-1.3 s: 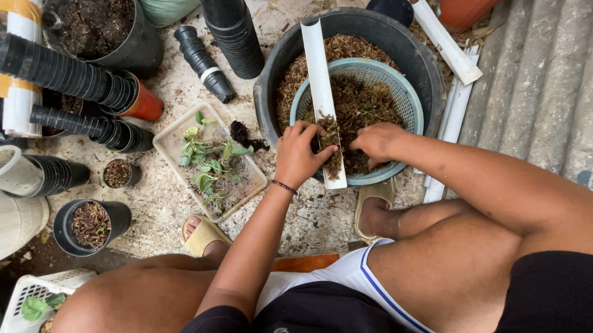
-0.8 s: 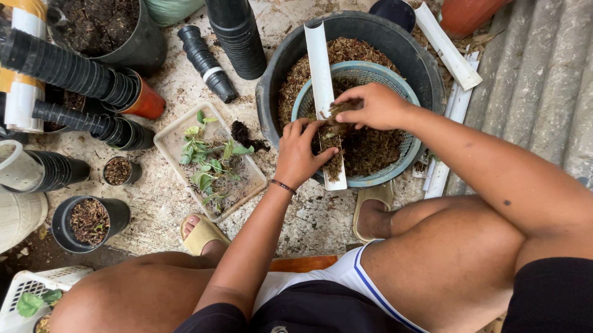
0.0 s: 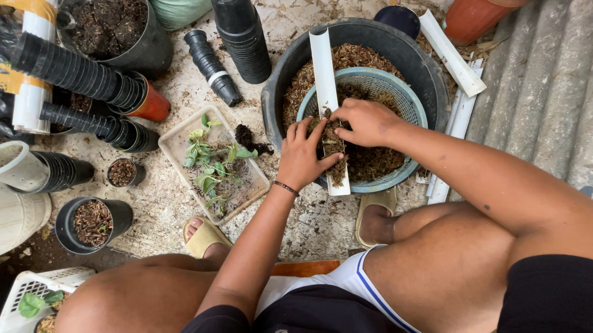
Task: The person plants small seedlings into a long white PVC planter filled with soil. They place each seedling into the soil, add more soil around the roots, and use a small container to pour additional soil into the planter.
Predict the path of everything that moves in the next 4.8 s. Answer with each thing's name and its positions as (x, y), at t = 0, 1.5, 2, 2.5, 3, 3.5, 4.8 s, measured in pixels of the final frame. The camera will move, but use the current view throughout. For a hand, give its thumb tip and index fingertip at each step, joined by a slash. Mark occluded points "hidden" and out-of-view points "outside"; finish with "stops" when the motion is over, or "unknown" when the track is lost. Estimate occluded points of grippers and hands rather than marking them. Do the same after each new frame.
left hand: (341, 157)/(324, 119) (336, 144)/(336, 127) (197, 139)/(188, 136) (189, 183)/(190, 185) (185, 190)/(184, 188) (213, 195)/(201, 192) (215, 186)/(212, 184)
right hand: (335, 133)/(334, 119) (357, 126)/(357, 120) (361, 114)/(355, 107) (380, 117)/(397, 113) (380, 106)/(377, 98) (378, 102)/(375, 94) (385, 105)/(383, 94)

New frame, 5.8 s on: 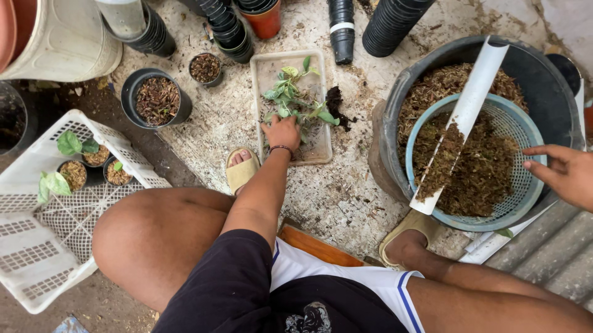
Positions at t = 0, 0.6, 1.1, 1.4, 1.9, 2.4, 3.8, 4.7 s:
seedling with speckled green leaves: hidden hidden hidden hidden (360, 97) (460, 162) (451, 162) (449, 165)
left hand: (296, 124)/(294, 118) (301, 99)/(297, 94) (299, 84)/(294, 78) (293, 93)/(290, 86) (362, 103)/(361, 95) (459, 158)/(465, 152) (428, 197)/(425, 176) (429, 220)/(437, 182)
right hand: (528, 164)/(531, 150) (531, 168)/(534, 157) (531, 169)/(534, 157) (531, 170)/(533, 158) (508, 171)/(508, 159) (477, 182)/(464, 170) (447, 171)/(442, 174) (443, 171)/(440, 174)

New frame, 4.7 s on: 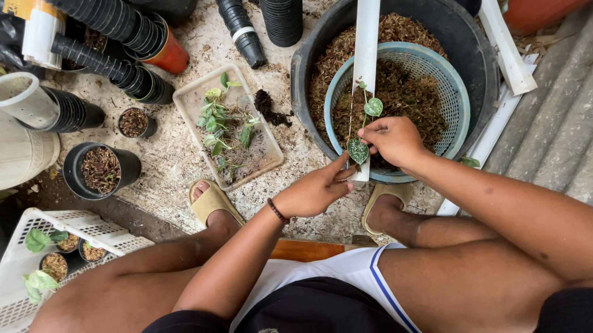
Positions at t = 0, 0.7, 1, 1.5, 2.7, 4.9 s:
left hand: (354, 185)/(350, 146) (346, 151)/(340, 145) (348, 153)/(352, 138) (341, 152)/(353, 143) (343, 158)/(356, 123) (348, 153)/(359, 135)
right hand: (360, 132)/(362, 136) (359, 137)/(366, 139) (358, 138)/(366, 140) (355, 140)/(364, 142) (357, 137)/(365, 132) outside

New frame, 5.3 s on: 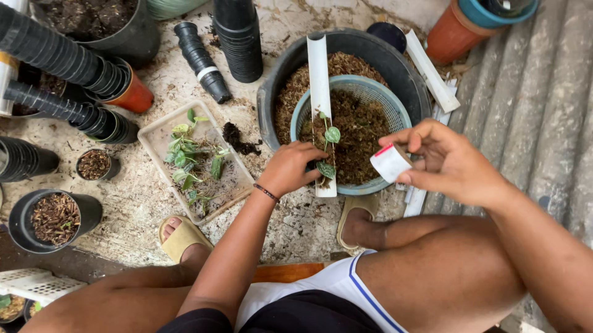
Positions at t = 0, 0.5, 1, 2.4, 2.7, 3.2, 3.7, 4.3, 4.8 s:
seedling with speckled green leaves: (327, 149) (327, 145) (329, 146) (337, 156) stops
small white tape roll with red label: (391, 163) (396, 208) (404, 277) (330, 199) (330, 199) (332, 204) (335, 209) (337, 212) (340, 194)
left hand: (317, 174)/(323, 155) (316, 170)/(323, 154) (317, 173)/(325, 155) (328, 174)/(330, 162) (330, 174)/(330, 163) (331, 173)/(330, 160) (332, 167)/(330, 161) stops
right hand: (403, 176)/(413, 155) (427, 297)/(442, 277) (432, 290)/(420, 286) (335, 218)/(338, 215) (338, 220)/(339, 216) (342, 227)/(342, 222) (325, 215)/(329, 212) (330, 216)/(335, 215) (326, 186)/(332, 183)

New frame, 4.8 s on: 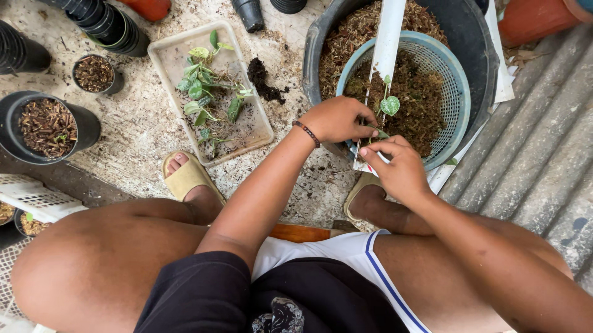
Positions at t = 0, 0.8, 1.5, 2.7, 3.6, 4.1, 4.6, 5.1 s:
white PVC half-pipe planter: (382, 78) (382, 78) (382, 78) (381, 75) (396, 67) (372, 60) (333, 48) (323, 47)
seedling with speckled green leaves: (384, 120) (383, 120) (384, 121) (383, 118) (404, 118) (396, 132) (386, 125) (387, 120)
small white tape roll with red label: (374, 165) (378, 152) (382, 154) (393, 155) (420, 160) (426, 161) (425, 157) (429, 152)
left hand: (374, 137)/(372, 128) (357, 150)/(373, 128) (354, 140)/(372, 127) (361, 137)/(375, 123) (376, 144)/(391, 86) (375, 173)/(414, 121) (376, 178)/(420, 93) (377, 173)/(415, 86)
right hand: (362, 154)/(367, 152) (360, 148)/(369, 144) (372, 146)/(377, 141) (385, 144)/(375, 138) (401, 149)/(389, 143) (404, 174)/(388, 162) (412, 162)/(394, 143) (428, 145)/(406, 129)

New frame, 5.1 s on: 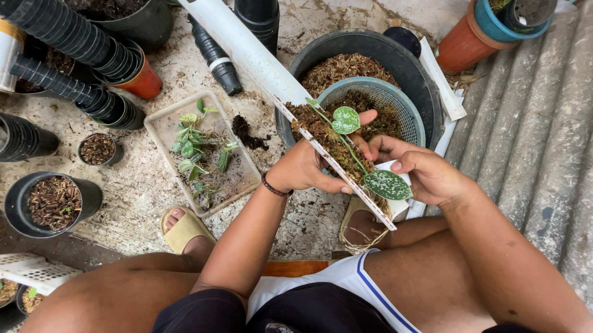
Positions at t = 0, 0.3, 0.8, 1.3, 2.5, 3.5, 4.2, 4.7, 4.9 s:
white PVC half-pipe planter: (289, 100) (271, 93) (223, 93) (197, 104) (222, 97) (226, 108) (230, 102) (237, 103) (239, 103)
seedling with speckled green leaves: (351, 149) (344, 135) (318, 106) (298, 108) (323, 116) (330, 131) (330, 137) stops
small white tape roll with red label: (394, 172) (366, 163) (326, 149) (310, 163) (397, 130) (392, 129) (391, 138) (373, 139) (370, 142)
left hand: (351, 194)/(369, 120) (348, 178)/(356, 100) (333, 141)/(313, 67) (314, 139)/(292, 75) (333, 151)/(322, 78) (340, 166)/(336, 92) (337, 171)/(338, 94) (336, 178)/(344, 100) (336, 177)/(341, 98)
right hand: (391, 166)/(372, 155) (371, 146)/(368, 138) (340, 145)/(323, 140) (313, 170)/(321, 148) (372, 139)/(418, 126) (386, 141)/(385, 119) (384, 150)/(373, 126) (373, 141)/(360, 128) (370, 140)/(357, 129)

